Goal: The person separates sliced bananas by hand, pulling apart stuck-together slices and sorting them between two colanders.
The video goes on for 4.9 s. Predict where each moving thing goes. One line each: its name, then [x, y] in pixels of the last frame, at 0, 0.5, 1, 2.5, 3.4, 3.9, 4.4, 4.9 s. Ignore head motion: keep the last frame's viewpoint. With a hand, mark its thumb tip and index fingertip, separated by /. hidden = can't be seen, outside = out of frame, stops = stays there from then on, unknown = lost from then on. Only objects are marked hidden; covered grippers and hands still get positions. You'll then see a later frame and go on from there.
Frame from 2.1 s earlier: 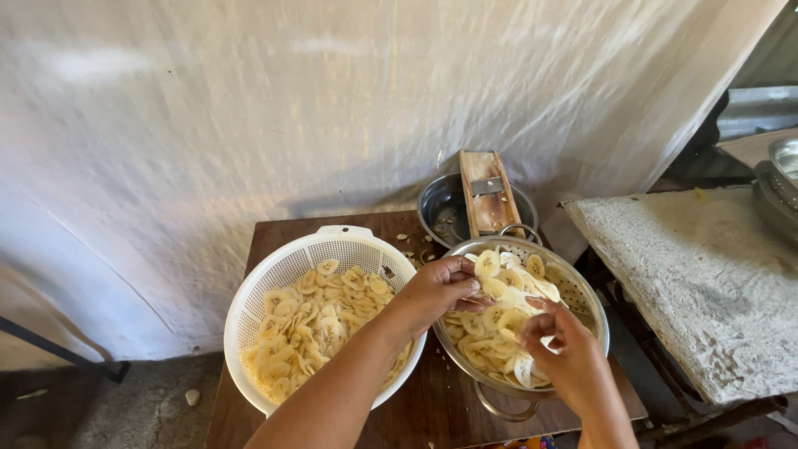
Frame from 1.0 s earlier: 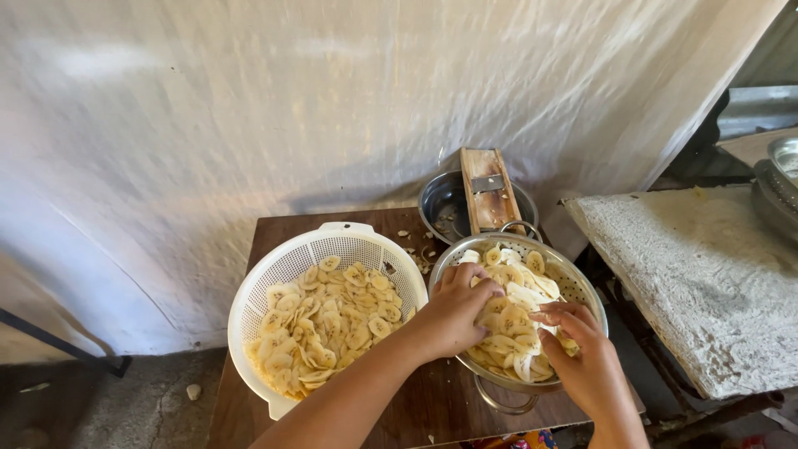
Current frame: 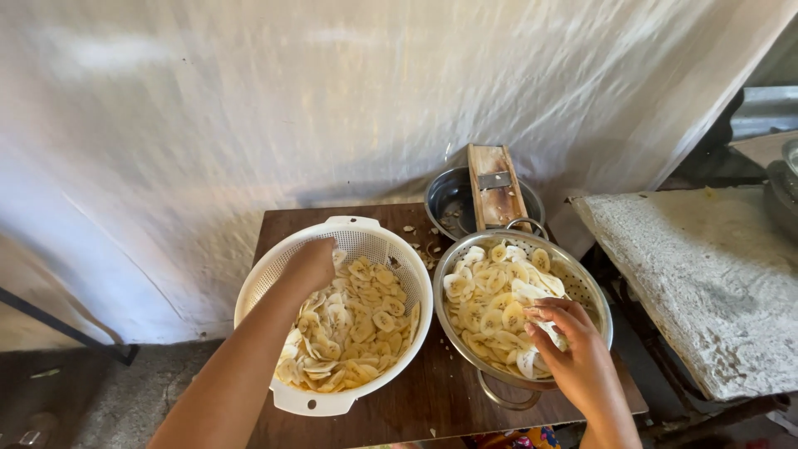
small stack of banana slices: hidden hidden hidden [294, 302] [479, 294] [477, 296] [477, 297] [484, 299]
left hand: [324, 262]/[334, 243] [351, 263]/[350, 263] [439, 305]/[436, 293] [294, 275]/[297, 272] [481, 280]/[479, 271] [472, 283]/[472, 276] [476, 285]/[477, 278] [479, 288]/[483, 282]
right hand: [528, 328]/[533, 314] [525, 328]/[524, 314] [508, 322]/[505, 316] [535, 314]/[538, 310] [507, 312]/[505, 303] [547, 315]/[542, 308] [532, 320]/[531, 309] [518, 332]/[529, 312]

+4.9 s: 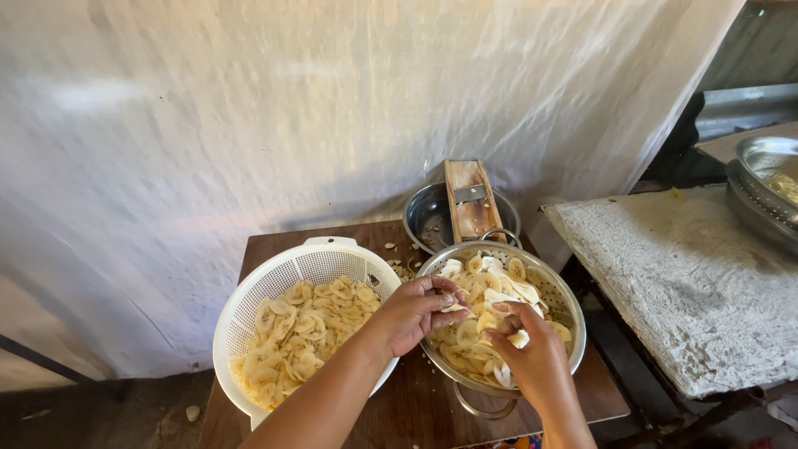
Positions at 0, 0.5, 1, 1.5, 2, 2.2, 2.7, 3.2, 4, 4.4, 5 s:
clump of banana slices: hidden hidden hidden hidden hidden hidden hidden [297, 300] [295, 290] [428, 281] [450, 307]
small stack of banana slices: [454, 307] [462, 316] [456, 299] [473, 316] [455, 302] [458, 301] [476, 312] hidden hidden hidden hidden
left hand: [449, 296]/[452, 290] [457, 308]/[461, 299] [447, 294]/[455, 288] [471, 326]/[478, 320] [449, 299]/[456, 279] [450, 310]/[461, 277] [466, 320]/[460, 261] [312, 298]/[319, 281] [290, 292]/[289, 272] [426, 278]/[430, 264] [452, 302]/[464, 288]
right hand: [489, 337]/[499, 317] [482, 336]/[486, 318] [523, 330]/[524, 320] [492, 315]/[484, 298] [514, 303]/[508, 297] [512, 307]/[511, 300] [477, 325]/[478, 313] [510, 314]/[512, 304] [512, 315]/[511, 305] [474, 318]/[475, 298] [514, 306]/[500, 312]

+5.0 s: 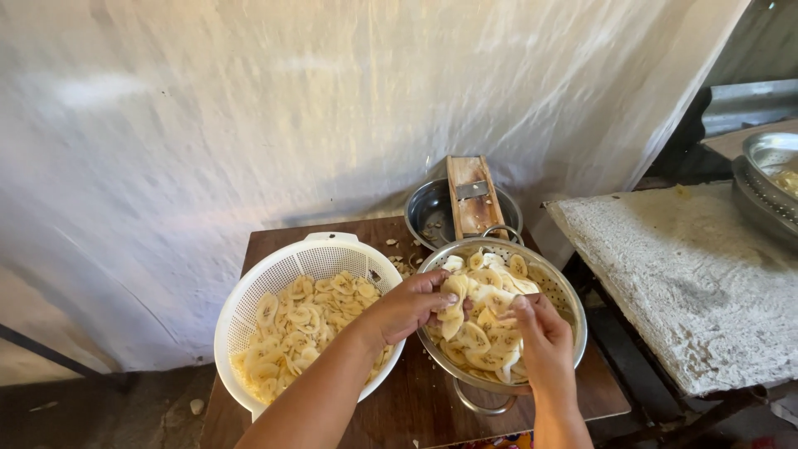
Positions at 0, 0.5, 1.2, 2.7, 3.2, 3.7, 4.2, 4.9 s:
clump of banana slices: [453, 303] [460, 305] [469, 311] [469, 314] [466, 317] [475, 323] stops
left hand: [455, 297]/[467, 283] [457, 292]/[470, 286] [462, 305]/[473, 291] [466, 297]/[474, 293] [462, 291]/[474, 291] [470, 314]/[483, 296] [463, 309]/[478, 295] [464, 308]/[479, 290]
right hand: [518, 302]/[503, 308] [512, 315]/[508, 307] [478, 312]/[490, 298] [477, 313]/[494, 297] [481, 324]/[486, 320] [492, 313]/[502, 297] [504, 318]/[505, 312] [483, 317]/[497, 299]

